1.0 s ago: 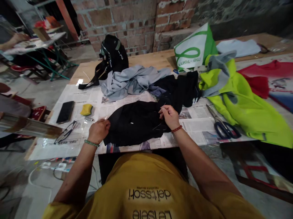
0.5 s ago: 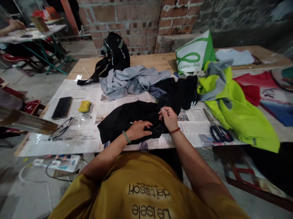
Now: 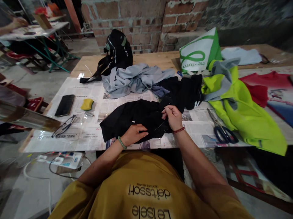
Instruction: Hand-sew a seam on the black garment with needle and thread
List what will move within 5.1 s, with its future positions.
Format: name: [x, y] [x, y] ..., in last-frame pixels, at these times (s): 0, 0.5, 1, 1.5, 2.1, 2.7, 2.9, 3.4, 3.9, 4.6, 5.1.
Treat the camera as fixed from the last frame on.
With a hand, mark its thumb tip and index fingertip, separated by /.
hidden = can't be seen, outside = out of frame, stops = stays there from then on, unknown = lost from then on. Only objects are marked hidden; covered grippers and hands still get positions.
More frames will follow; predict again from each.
sewing needle with white thread: [165, 108] [154, 135] [149, 134] [148, 133] [148, 133] [148, 133] [147, 131] [164, 126] [147, 129] [150, 123] [150, 124]
right hand: [166, 107]/[166, 108] [156, 137]/[154, 138] [150, 137]/[148, 139] [148, 136]/[148, 139] [148, 135]/[148, 139] [147, 136]/[148, 137] [148, 132]/[149, 136] [166, 127]/[164, 125] [147, 130]/[147, 131] [149, 121]/[150, 124] [151, 121]/[153, 122]

